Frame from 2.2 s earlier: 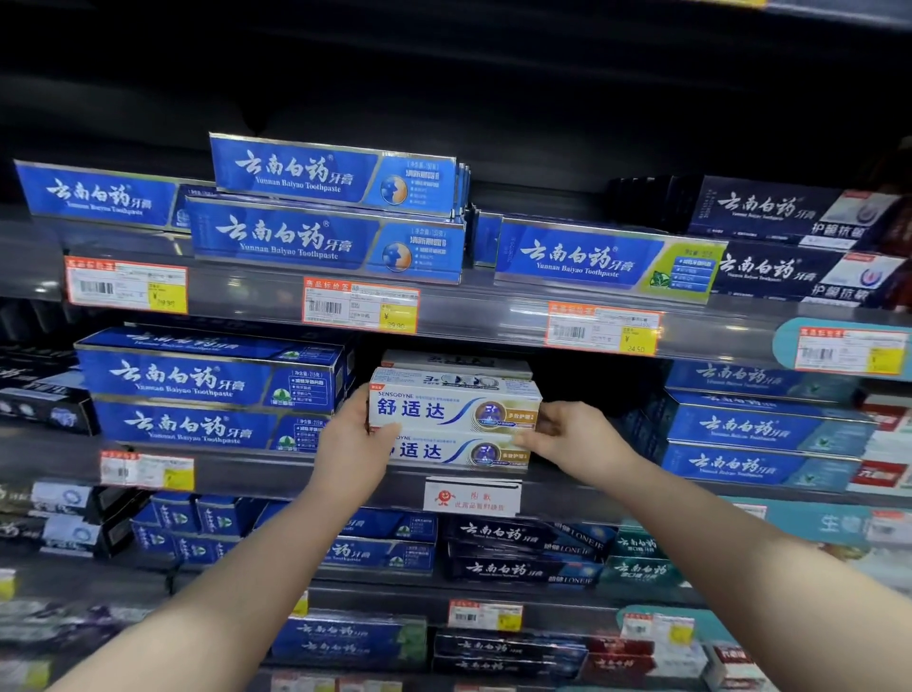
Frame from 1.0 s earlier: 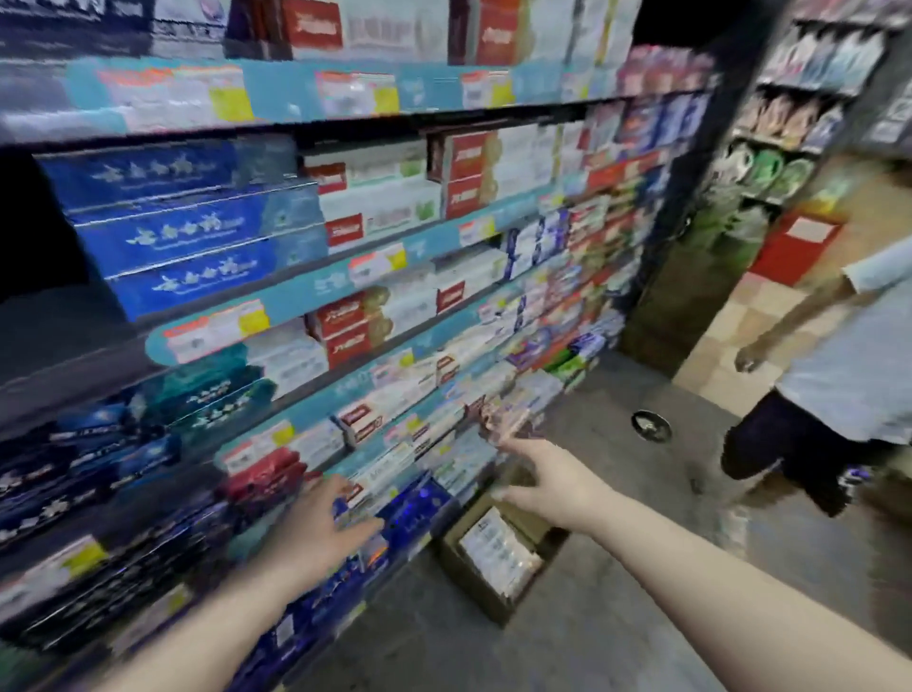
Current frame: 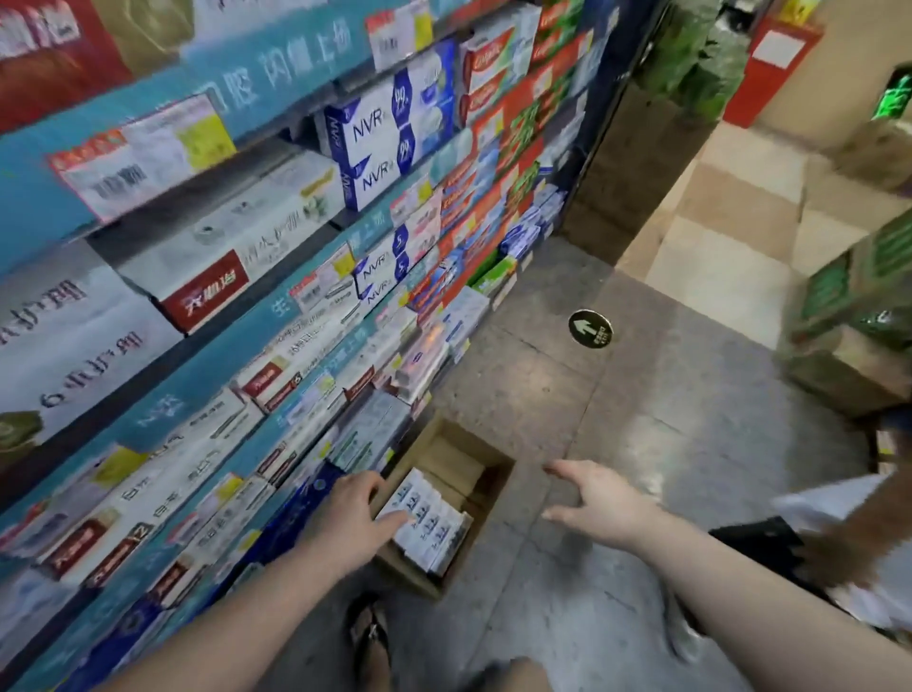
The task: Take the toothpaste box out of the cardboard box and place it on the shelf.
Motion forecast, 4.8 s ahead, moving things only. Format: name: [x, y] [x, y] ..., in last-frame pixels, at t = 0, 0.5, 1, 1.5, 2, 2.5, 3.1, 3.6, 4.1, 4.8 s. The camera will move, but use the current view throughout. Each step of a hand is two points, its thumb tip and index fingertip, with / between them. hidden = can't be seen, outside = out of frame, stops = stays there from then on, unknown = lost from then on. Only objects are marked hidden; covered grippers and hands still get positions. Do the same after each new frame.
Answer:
white Sensodyne toothpaste box: [406, 492] [406, 492] [406, 492] [406, 492] [399, 496] [428, 465] [434, 458] [431, 420] [421, 388] hidden
white Sensodyne toothpaste box: [415, 504] [415, 504] [415, 504] [415, 504] [415, 504] [411, 502] [411, 501] [419, 485] [422, 520] hidden
left hand: [409, 503]/[384, 478] [440, 491]/[414, 484] [435, 507]/[418, 498] [414, 517]/[396, 510] [406, 522]/[389, 514] [411, 522]/[390, 508] [406, 523]/[392, 513] [423, 512]/[401, 495] [432, 590]/[397, 545] unknown
right hand: [539, 512]/[543, 463] [507, 439]/[494, 425] [458, 463]/[443, 452] [423, 488]/[406, 473] [418, 486]/[402, 473] [449, 460]/[436, 447] [454, 457]/[447, 441] [459, 418]/[448, 403] [444, 371]/[410, 352] unknown

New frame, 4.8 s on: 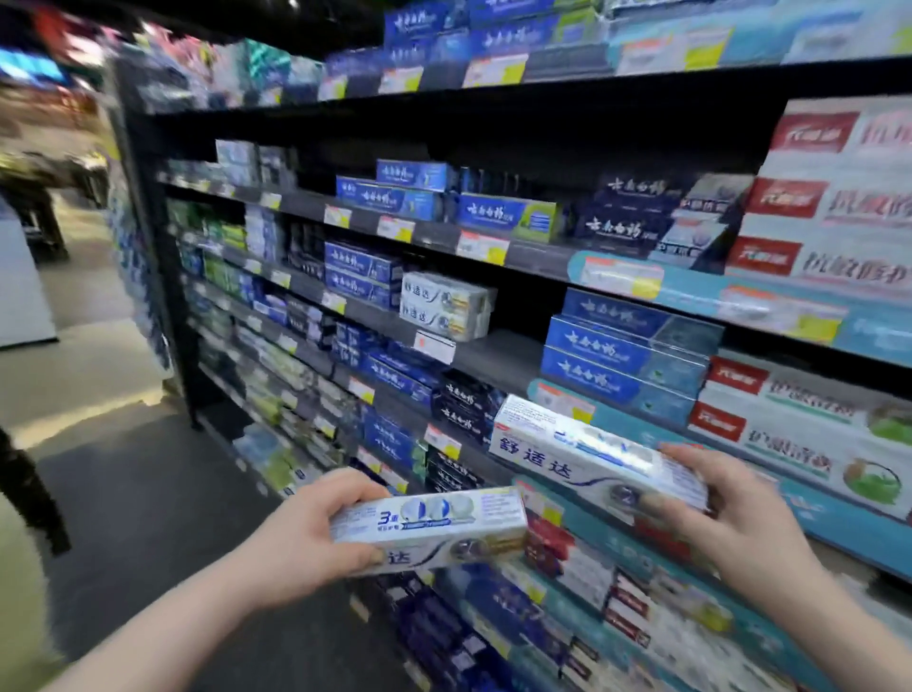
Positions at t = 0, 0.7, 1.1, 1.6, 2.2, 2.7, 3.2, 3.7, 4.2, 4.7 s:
white Sensodyne toothpaste box: [598, 461] [410, 306] [421, 295] [412, 291] [418, 290] [414, 300] stops
white Sensodyne toothpaste box: [430, 529] [340, 355] [365, 327] [390, 334] [414, 332] [463, 320] [476, 328] stops
left hand: [380, 558]/[401, 495] [295, 346]/[317, 317] [334, 311]/[349, 292] [350, 307]/[369, 296] [366, 298]/[387, 284] [405, 286]/[426, 272] [428, 285]/[444, 272] [425, 284]/[438, 262] [418, 311]/[436, 298] [464, 421]/[494, 407]
right hand: [639, 502]/[646, 450] [437, 321]/[455, 304] [447, 315]/[459, 297] [442, 319]/[456, 308] [449, 321]/[463, 309] [479, 319]/[482, 307] [488, 325]/[488, 311] [484, 321]/[485, 306] [472, 334]/[497, 317] [500, 465]/[550, 458]

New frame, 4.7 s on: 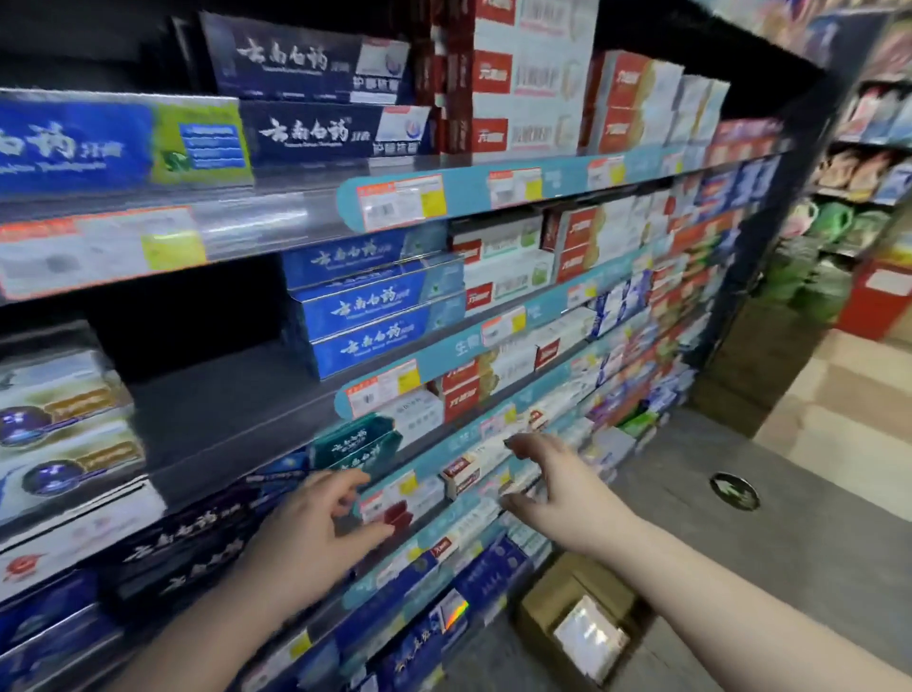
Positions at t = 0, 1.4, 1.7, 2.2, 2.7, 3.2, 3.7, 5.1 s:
white Sensodyne toothpaste box: hidden [580, 609] [580, 609] [580, 609] [580, 609] [575, 619] [600, 576] [632, 425]
white Sensodyne toothpaste box: hidden [587, 628] [587, 628] [587, 628] [587, 628] [587, 628] [587, 625] [643, 462]
left hand: [394, 515]/[377, 461] [646, 467]/[620, 455] [630, 498]/[613, 492] [609, 544]/[592, 541] [586, 608]/[567, 600] [576, 624]/[557, 613] [591, 642]/[565, 624] [651, 491]/[634, 462]
right hand: [494, 486]/[501, 428] [722, 475]/[712, 459] [672, 480]/[655, 471] [628, 534]/[611, 524] [600, 598]/[580, 582] [592, 619]/[573, 600] [619, 584]/[608, 571] [647, 438]/[637, 419]

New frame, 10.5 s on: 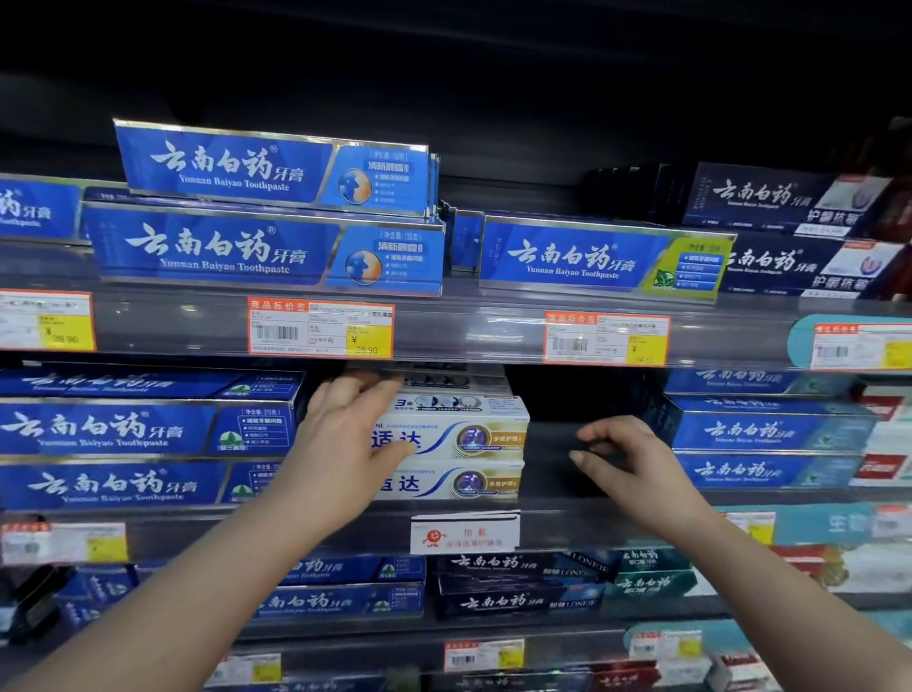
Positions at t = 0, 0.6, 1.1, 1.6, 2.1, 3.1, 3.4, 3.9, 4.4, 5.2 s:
white Sensodyne toothpaste box: [442, 427] [423, 425] stops
left hand: [411, 428]/[396, 360] [480, 605]/[486, 571] outside outside outside outside outside outside outside outside
right hand: [572, 455]/[578, 443] [633, 535]/[644, 492] outside outside outside outside outside outside outside outside

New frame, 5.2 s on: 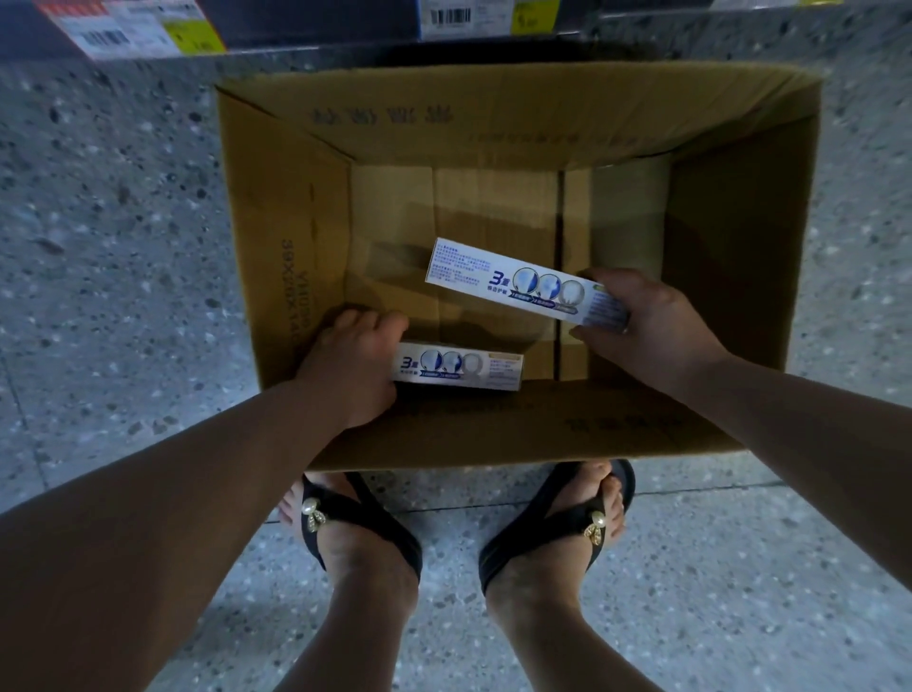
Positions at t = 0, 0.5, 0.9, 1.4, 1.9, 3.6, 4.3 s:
white Sensodyne toothpaste box: [524, 285] [749, 169] hidden hidden hidden hidden hidden
white Sensodyne toothpaste box: [449, 365] [445, 413] hidden hidden hidden hidden hidden
left hand: [397, 379]/[407, 318] [272, 581]/[313, 395] unknown
right hand: [580, 328]/[579, 269] [865, 328]/[880, 181] unknown

